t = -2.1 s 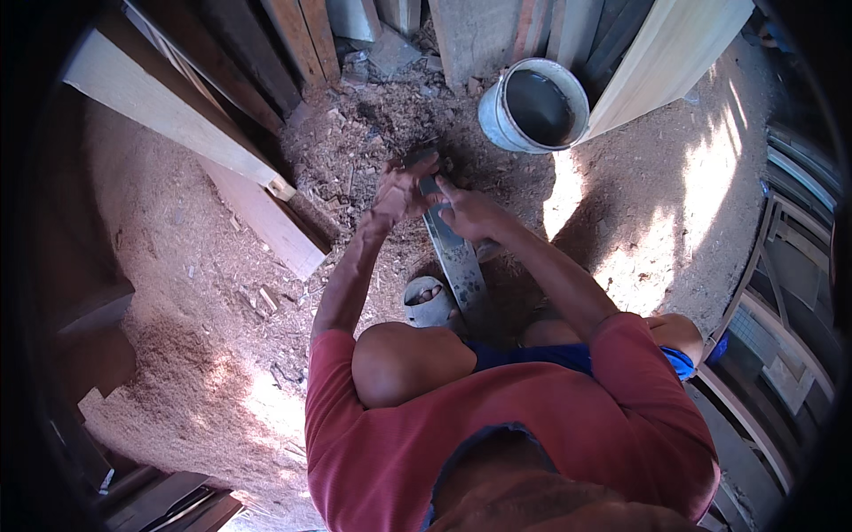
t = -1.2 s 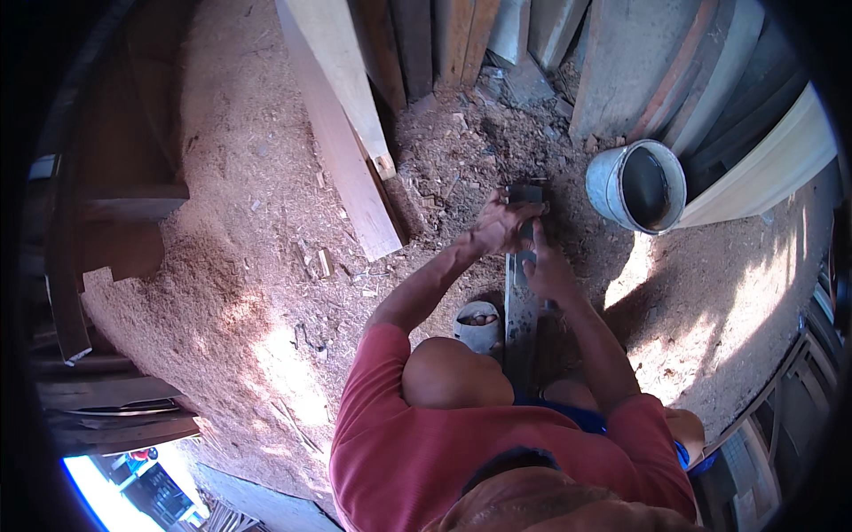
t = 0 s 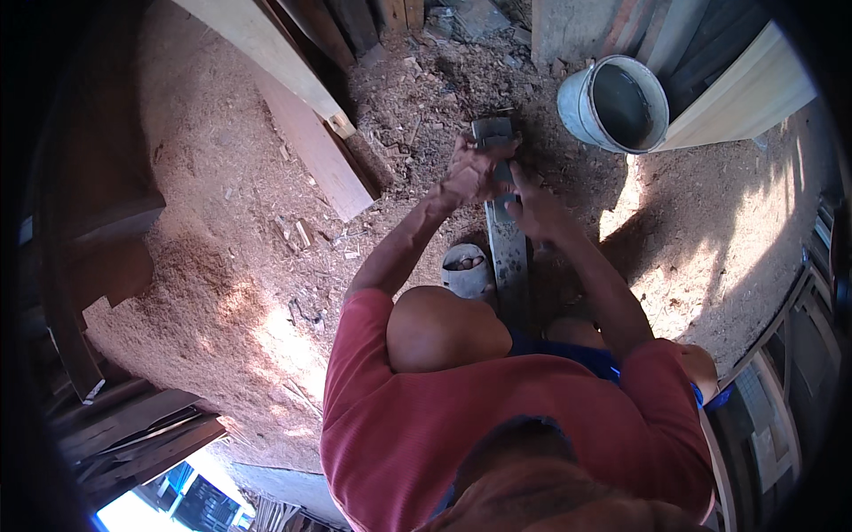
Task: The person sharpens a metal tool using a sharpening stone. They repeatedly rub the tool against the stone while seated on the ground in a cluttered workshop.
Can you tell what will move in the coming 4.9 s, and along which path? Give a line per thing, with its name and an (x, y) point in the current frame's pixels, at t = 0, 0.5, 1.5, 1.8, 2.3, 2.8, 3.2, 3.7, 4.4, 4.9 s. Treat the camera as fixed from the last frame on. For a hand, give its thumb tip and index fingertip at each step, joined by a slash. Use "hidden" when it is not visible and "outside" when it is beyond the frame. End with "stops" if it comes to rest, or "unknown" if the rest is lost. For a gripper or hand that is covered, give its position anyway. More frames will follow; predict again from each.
metal chisel with wooden handle: (507, 188) (507, 196) (506, 200) (507, 185) (505, 177) (512, 186) (505, 194) (510, 205) (511, 189) (513, 218)
left hand: (511, 198)/(514, 156) (505, 202)/(512, 162) (509, 206)/(512, 165) (511, 194)/(512, 149) (511, 182)/(515, 143) (501, 166)/(499, 162) (482, 162)/(489, 163) (472, 157)/(478, 157) (504, 192)/(516, 160) (504, 221)/(516, 187)
right hand: (511, 214)/(520, 168) (509, 221)/(515, 174) (512, 221)/(516, 177) (506, 204)/(512, 161) (508, 193)/(517, 155) (513, 196)/(521, 177) (512, 221)/(516, 190) (519, 226)/(520, 192) (513, 201)/(519, 165) (516, 230)/(522, 196)

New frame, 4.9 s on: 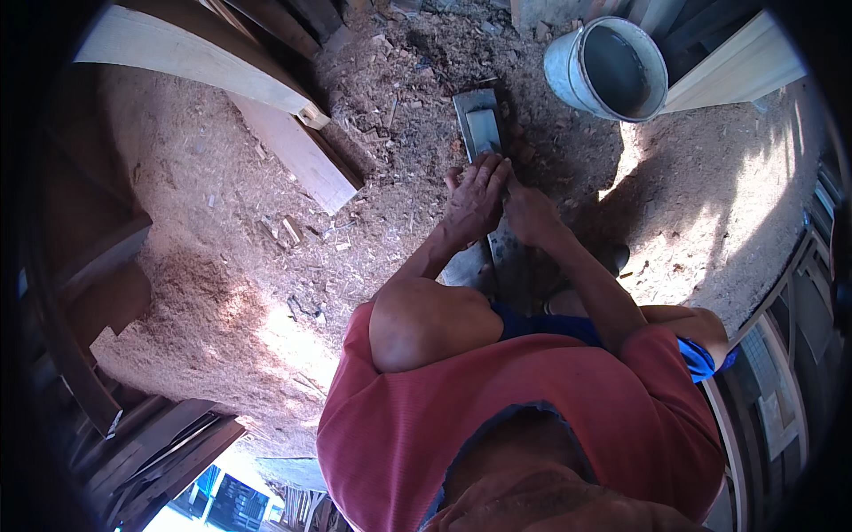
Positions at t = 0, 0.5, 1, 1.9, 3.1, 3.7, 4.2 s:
metal chisel with wooden handle: (505, 193) (494, 195) (490, 186) (479, 191) (480, 192) (480, 192) (490, 182)
left hand: (495, 197)/(505, 161) (476, 199)/(472, 163) (456, 157)/(463, 155) (461, 161)/(464, 137) (460, 160)/(466, 136) (456, 167)/(454, 147) (453, 159)/(456, 155)
right hand: (509, 204)/(512, 169) (504, 214)/(503, 181) (499, 201)/(500, 180) (483, 209)/(471, 207) (485, 210)/(475, 207) (485, 212)/(476, 208) (504, 198)/(506, 177)

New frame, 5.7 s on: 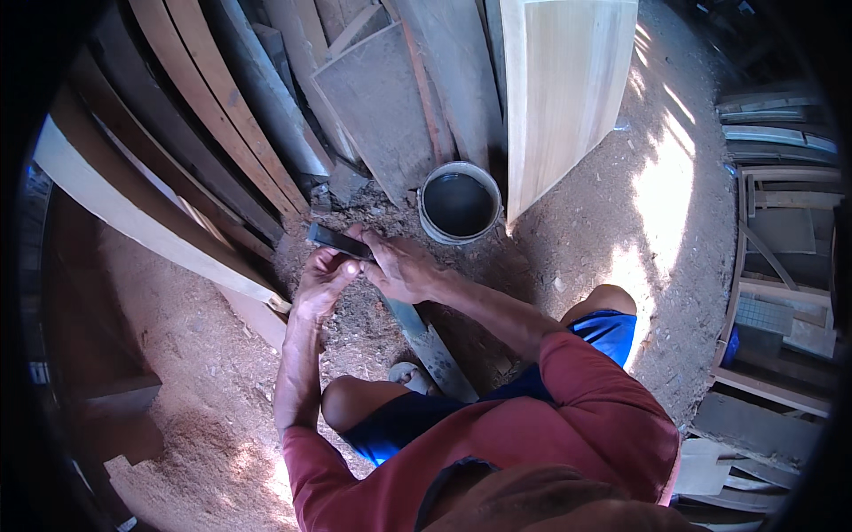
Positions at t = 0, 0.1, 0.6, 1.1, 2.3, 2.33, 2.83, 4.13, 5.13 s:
metal chisel with wooden handle: (354, 247) (339, 234) (347, 217) (325, 212) (390, 221) (387, 225) (394, 225) (403, 250) (408, 258)
large pale wooden door panel: (566, 86) (566, 86) (566, 86) (566, 86) (566, 86) (566, 86) (576, 124) (664, 214) (661, 216)
left hand: (347, 255)/(358, 229) (346, 233)/(353, 219) (332, 215)/(340, 208) (342, 206)/(342, 199) (356, 203)/(361, 203) (355, 206)/(360, 205) (362, 207)/(369, 205) (370, 235)/(384, 233) (371, 241)/(388, 242)
right hand: (371, 270)/(366, 242) (362, 260)/(361, 228) (402, 207)/(398, 180) (396, 226)/(401, 208) (501, 0)/outside outside (552, 37)/(579, 11) (754, 261)/(767, 258) (767, 297)/(766, 282)

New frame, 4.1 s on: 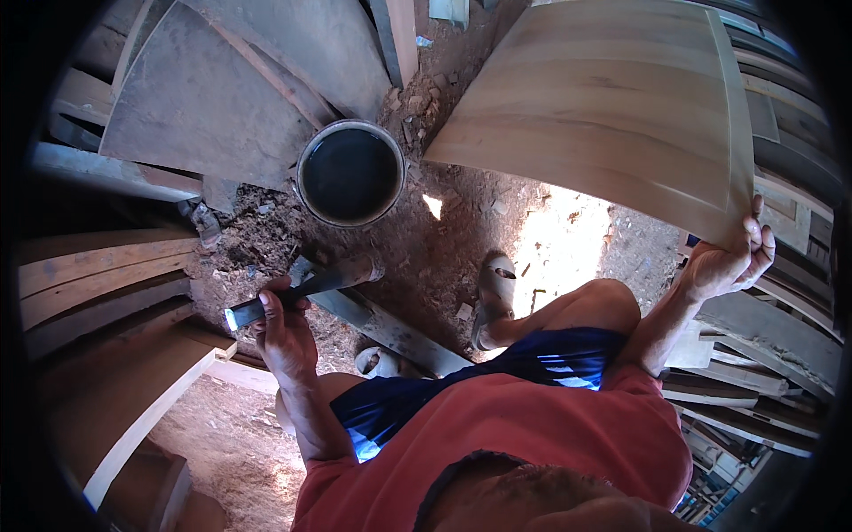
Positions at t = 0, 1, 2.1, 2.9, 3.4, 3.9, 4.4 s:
left hand: (260, 296)/(274, 281) (265, 294)/(284, 279) (266, 300)/(284, 286) (262, 318)/(281, 301) (261, 316)/(279, 300) (264, 314)/(279, 297) (265, 312)/(284, 294)
right hand: (747, 227)/(762, 228) (754, 257)/(754, 240) (756, 250)/(754, 235) (758, 246)/(756, 231) (759, 244)/(759, 227) (759, 246)/(759, 230) (754, 248)/(753, 236)

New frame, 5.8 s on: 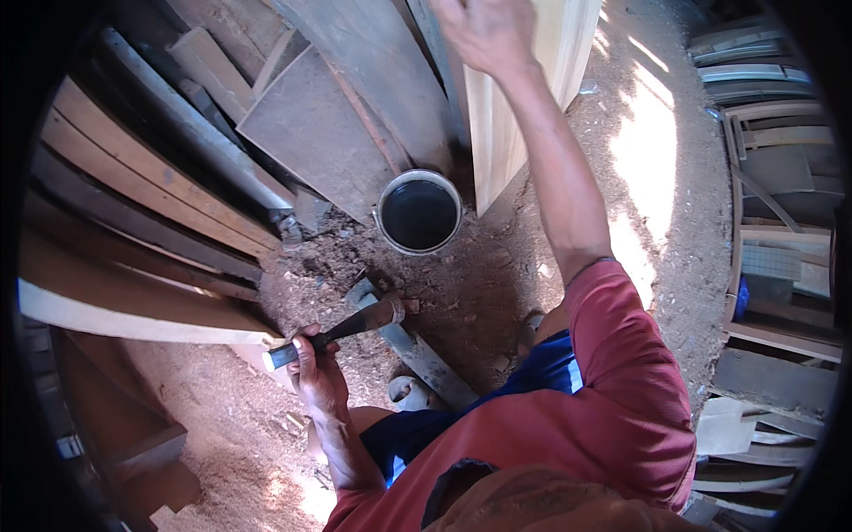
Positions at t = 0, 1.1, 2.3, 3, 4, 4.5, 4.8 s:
metal chisel with wooden handle: (335, 332) (314, 331) (316, 317) (319, 326) (319, 329) (323, 331) (326, 331)
left hand: (293, 343)/(303, 331) (283, 325)/(295, 316) (249, 331)/(257, 316) (260, 324)/(247, 295) (260, 330)/(244, 299) (262, 326)/(243, 303) (268, 330)/(250, 306)
right hand: outside (340, 346)/(324, 313) (334, 327)/(335, 321) (335, 339)/(353, 349) (338, 349)/(354, 354) (343, 346)/(359, 353) (347, 347)/(362, 351)

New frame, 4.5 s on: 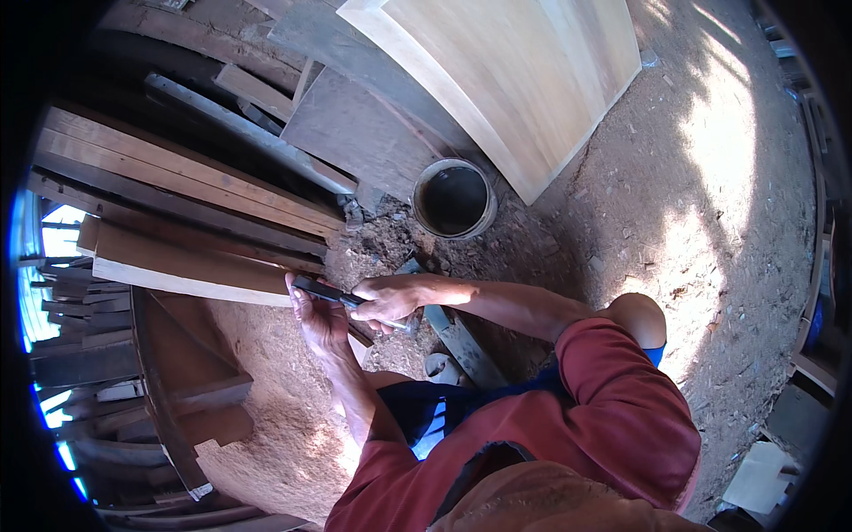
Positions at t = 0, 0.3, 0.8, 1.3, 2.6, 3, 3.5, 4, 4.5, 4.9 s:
metal chisel with wooden handle: (346, 301) (349, 301) (347, 309) (349, 301) (428, 294) (440, 317) (423, 254) (476, 251) (511, 197) (504, 203)
left hand: (297, 292)/(288, 273) (302, 295)/(293, 276) (300, 305)/(302, 296) (288, 329)/(294, 312) (427, 296)/(424, 276) (436, 309)/(437, 296) (346, 260)/(338, 242) (340, 207)/(338, 190) (324, 196)/(331, 185) (344, 252)/(349, 245)
right hand: (354, 314)/(371, 323) (359, 315)/(375, 321) (359, 321)/(347, 308) (363, 311)/(335, 291) (437, 311)/(439, 296) (454, 332)/(447, 302) (426, 270)/(411, 236) (471, 274)/(466, 241) (504, 233)/(504, 219) (499, 240)/(499, 235)

